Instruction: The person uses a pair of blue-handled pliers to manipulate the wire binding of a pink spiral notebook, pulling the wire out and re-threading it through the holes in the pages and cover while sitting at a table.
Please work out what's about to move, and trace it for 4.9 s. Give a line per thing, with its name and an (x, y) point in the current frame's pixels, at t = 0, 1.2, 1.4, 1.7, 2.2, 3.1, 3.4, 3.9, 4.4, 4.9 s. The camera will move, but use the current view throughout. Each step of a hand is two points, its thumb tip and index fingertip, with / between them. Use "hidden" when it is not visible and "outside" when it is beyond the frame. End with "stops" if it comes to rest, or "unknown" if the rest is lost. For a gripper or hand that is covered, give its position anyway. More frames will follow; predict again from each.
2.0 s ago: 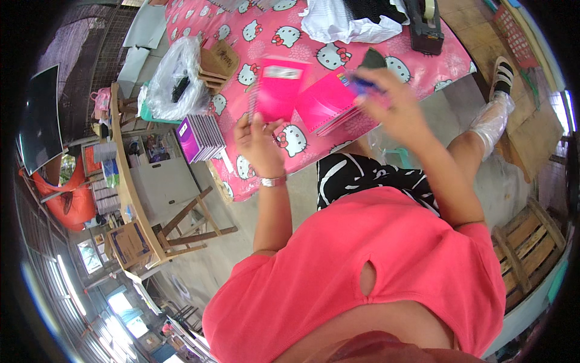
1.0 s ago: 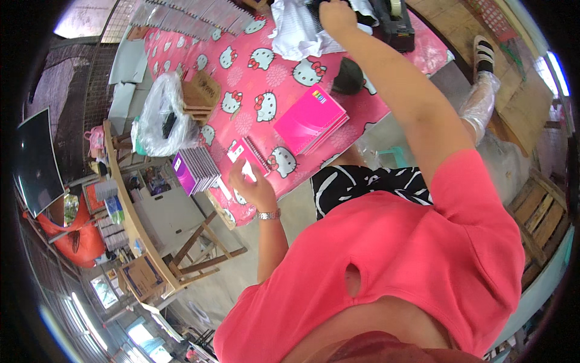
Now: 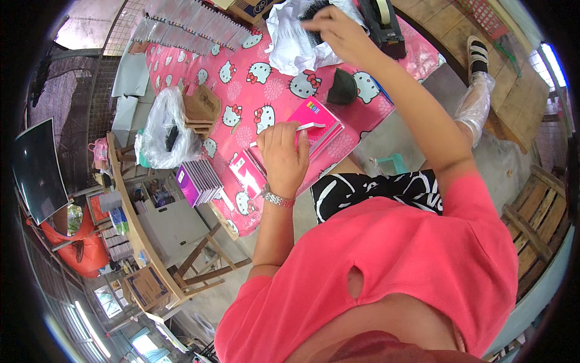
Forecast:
blue-handled pliers: (381, 89) (381, 89) (381, 89) (381, 89) (381, 89) (381, 89) (381, 89) (381, 79) (321, 139) (294, 159)
dark green rubber pad: (342, 88) (342, 88) (342, 90) (321, 88) (322, 111) (312, 115) (314, 98) (344, 86) stops
pink notebook: (292, 134) (295, 140) (296, 136) (295, 139) (304, 136) (304, 136) (304, 132) (295, 117) stops
black spiral binding coil: (306, 23) (333, 132) (363, 113) (362, 139) (354, 139) (323, 130) (307, 128) (281, 108) (283, 115) (282, 117)
left hand: (302, 134)/(299, 125) (316, 139)/(313, 127) (318, 136)/(314, 126) (309, 136)/(298, 126) (317, 139)/(303, 127) (297, 136)/(279, 127) (296, 134)/(279, 127) (271, 139)/(265, 132) (273, 137)/(264, 130) (271, 142)/(268, 135)
right hand: (317, 37)/(309, 27) (332, 131)/(319, 113) (336, 102)/(330, 84) (327, 103)/(317, 83) (329, 128)/(318, 113) (314, 127)/(305, 116) (315, 110)/(312, 94) (380, 95)/(384, 73) (339, 152)/(329, 114) (309, 171)/(292, 142)

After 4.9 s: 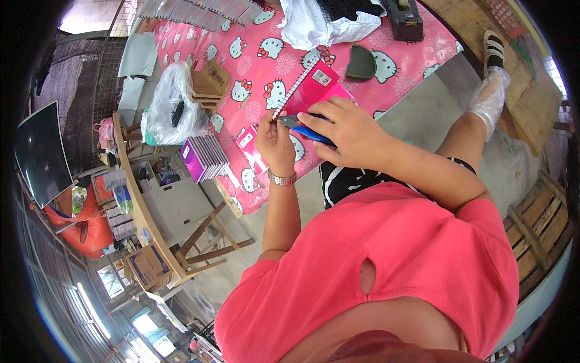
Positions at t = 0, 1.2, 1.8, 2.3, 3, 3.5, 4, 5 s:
blue-handled pliers: (306, 129) hidden (394, 61) stops
dark green rubber pad: (361, 63) (361, 63) (361, 63) (361, 63) (361, 63) (361, 63) (361, 63) (339, 92)
pink notebook: (308, 92) (257, 147) stops
pink notebook: (337, 94) (337, 94) (315, 101) (302, 107) (298, 108) (297, 108) (298, 110) (310, 111)
black spiral binding coil: (294, 88) (265, 141) (267, 137) stops
black spiral binding coil: hidden hidden hidden (321, 91) (337, 95) (335, 100) (335, 103) (368, 111)
left hand: (281, 118)/(277, 110) (258, 147)/(246, 134) (330, 120)/(328, 105) (305, 111)/(307, 100) (312, 105)/(308, 99) (312, 105)/(308, 99) (324, 110)/(320, 96) (326, 112)/(314, 102)
right hand: (320, 148)/(303, 116) (339, 10)/(344, 7) outside (341, 92)/(328, 83) (350, 92)/(339, 86) (348, 93)/(339, 89) (341, 101)/(332, 84) (345, 100)/(336, 91)

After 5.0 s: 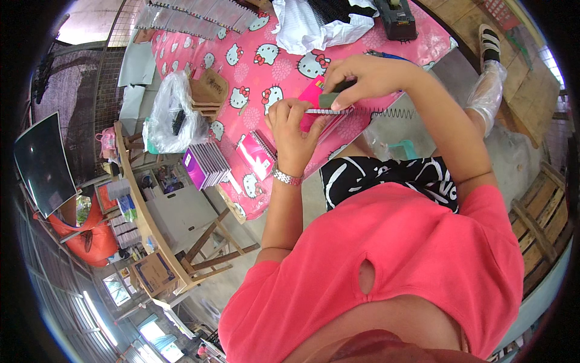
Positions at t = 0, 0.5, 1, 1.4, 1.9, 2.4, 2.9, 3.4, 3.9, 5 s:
blue-handled pliers: (384, 54) (384, 54) (384, 54) (384, 54) (354, 85) (323, 117) (295, 126) (357, 69) (387, 68) (387, 68)
dark green rubber pad: (333, 96) (324, 95) (315, 90) (303, 97) (353, 65) stops
pink notebook: (306, 116) (309, 116) (311, 114) (312, 113) (304, 92) (303, 93) (304, 91) (238, 129) (256, 155) (256, 155)
black spiral binding coil: (364, 113) (345, 114) (332, 109) (327, 106) (290, 86) (290, 86) (289, 89) (254, 125) (265, 147) (265, 147)
left hand: (323, 116)/(310, 107) (323, 118)/(305, 104) (310, 114)/(292, 106) (309, 112)/(291, 106) (276, 112)/(274, 106) (279, 112)/(271, 105) (278, 116)/(273, 106) (238, 154)/(233, 151) (255, 174)/(248, 175) (327, 122)/(325, 105)
right hand: (339, 103)/(331, 95) (325, 110)/(318, 103) (316, 102)/(310, 94) (311, 106)/(303, 103) (369, 78)/(367, 51) (333, 124)/(327, 90) (306, 138)/(294, 115) (358, 82)/(356, 63) (370, 5)/outside outside

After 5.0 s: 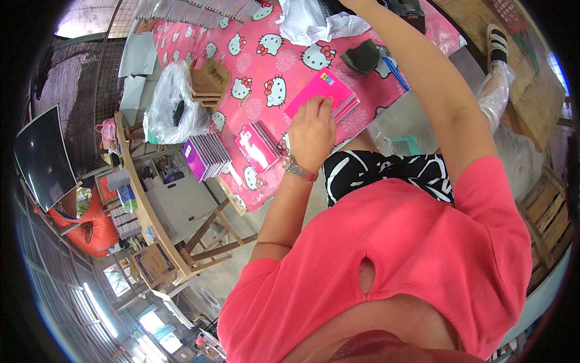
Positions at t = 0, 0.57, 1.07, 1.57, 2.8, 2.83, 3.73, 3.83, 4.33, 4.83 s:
dark green rubber pad: (361, 57) (361, 57) (361, 57) (361, 57) (361, 57) (361, 57) (319, 70) (330, 83) (333, 90) (313, 88)
pink notebook: (319, 97) (319, 97) (319, 97) (315, 99) (295, 115) (295, 115) (299, 117) (304, 114) stops
black spiral binding coil: hidden (321, 9) (318, 11) (314, 16) (329, 106) (329, 107) (367, 99) (369, 98) (352, 103) (342, 99)
left hand: (329, 116)/(327, 99) (332, 114)/(333, 99) (331, 116)/(328, 102) (323, 118)/(322, 104) (319, 111)/(313, 99) (319, 112)/(313, 100) (314, 114)/(299, 107) (319, 112)/(304, 105) (312, 115)/(299, 106) (295, 118)/(284, 111)
right hand: outside outside outside (316, 15)/(304, 16) (331, 102)/(322, 88) (330, 103)/(322, 89) (326, 78)/(319, 71) (338, 96)/(333, 83) (351, 98)/(332, 89) (340, 91)/(319, 90)

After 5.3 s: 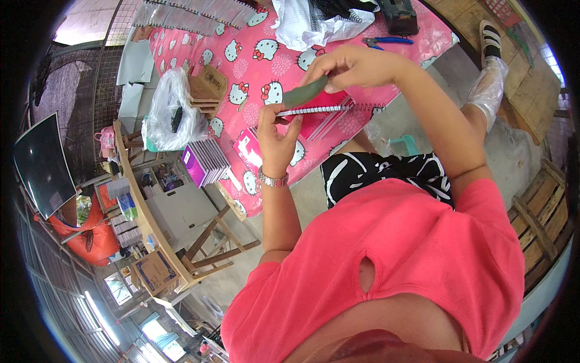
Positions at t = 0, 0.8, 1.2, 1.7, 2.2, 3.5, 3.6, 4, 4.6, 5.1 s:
blue-handled pliers: (382, 43) (382, 43) (382, 43) (387, 43) (292, 140) hidden hidden hidden (386, 54) (386, 54)
dark green rubber pad: (304, 93) (299, 98) (353, 58) stops
pink notebook: (310, 115) (308, 112) (302, 97) (303, 100) (302, 98) (255, 148) stops
black spiral binding coil: (337, 108) (314, 107) (290, 93) (292, 96) (288, 96) (268, 143) (268, 144) (265, 147) (264, 142) (264, 142)
black spiral binding coil: hidden hidden hidden hidden hidden hidden hidden hidden (313, 22) (347, 66)
left hand: (299, 115)/(289, 108) (299, 114)/(285, 106) (277, 114)/(271, 110) (273, 118)/(268, 113) (276, 122)/(272, 115) (253, 143)/(240, 132) (254, 145)/(240, 136) (250, 151)/(236, 144) (329, 120)/(324, 105) (318, 121)/(320, 104)
right hand: (334, 91)/(314, 92) (323, 96)/(308, 93) (371, 67)/(353, 57) (387, 54)/(392, 35) (313, 154)/(296, 124) (352, 24)/(348, 11) (327, 8)/(326, 2) (318, 11)/(319, 14) (331, 30)/(323, 24) (353, 67)/(341, 59)

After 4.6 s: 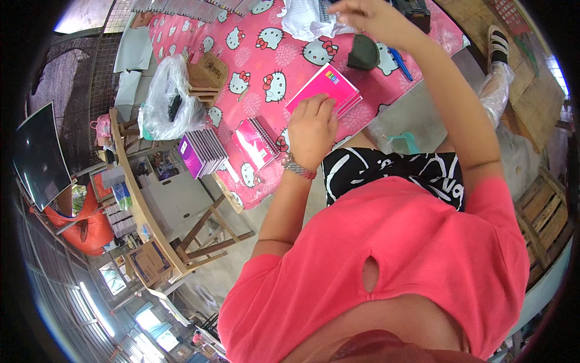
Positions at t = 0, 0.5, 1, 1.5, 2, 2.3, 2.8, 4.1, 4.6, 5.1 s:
dark green rubber pad: (363, 53) (363, 53) (363, 53) (363, 53) (363, 53) (365, 40) (348, 88) (349, 48) (349, 48) (349, 63)
pink notebook: (322, 93) (320, 97) (299, 104) (300, 107) (302, 110) (303, 108) (310, 108) (311, 102) (310, 107) (318, 101)
black spiral binding coil: (324, 13) (358, 60) (330, 104) (340, 98) (339, 103) (368, 98) (386, 110) (336, 92) (337, 99) (381, 94)
left hand: (334, 114)/(331, 99) (324, 115)/(327, 98) (317, 102)/(315, 90) (321, 104)/(319, 96) (327, 110)/(323, 96) (329, 107)/(322, 96) (327, 108)/(312, 99) (317, 103)/(300, 96) (313, 111)/(298, 100) (321, 104)/(305, 95)
right hand: (343, 22)/(335, 15) (363, 61)/(351, 52) (342, 118)/(329, 97) (343, 92)/(329, 88) (342, 105)/(327, 85) (345, 72)/(340, 57) (364, 99)/(333, 93) (333, 94)/(338, 81) (341, 99)/(347, 96) (362, 64)/(360, 54)

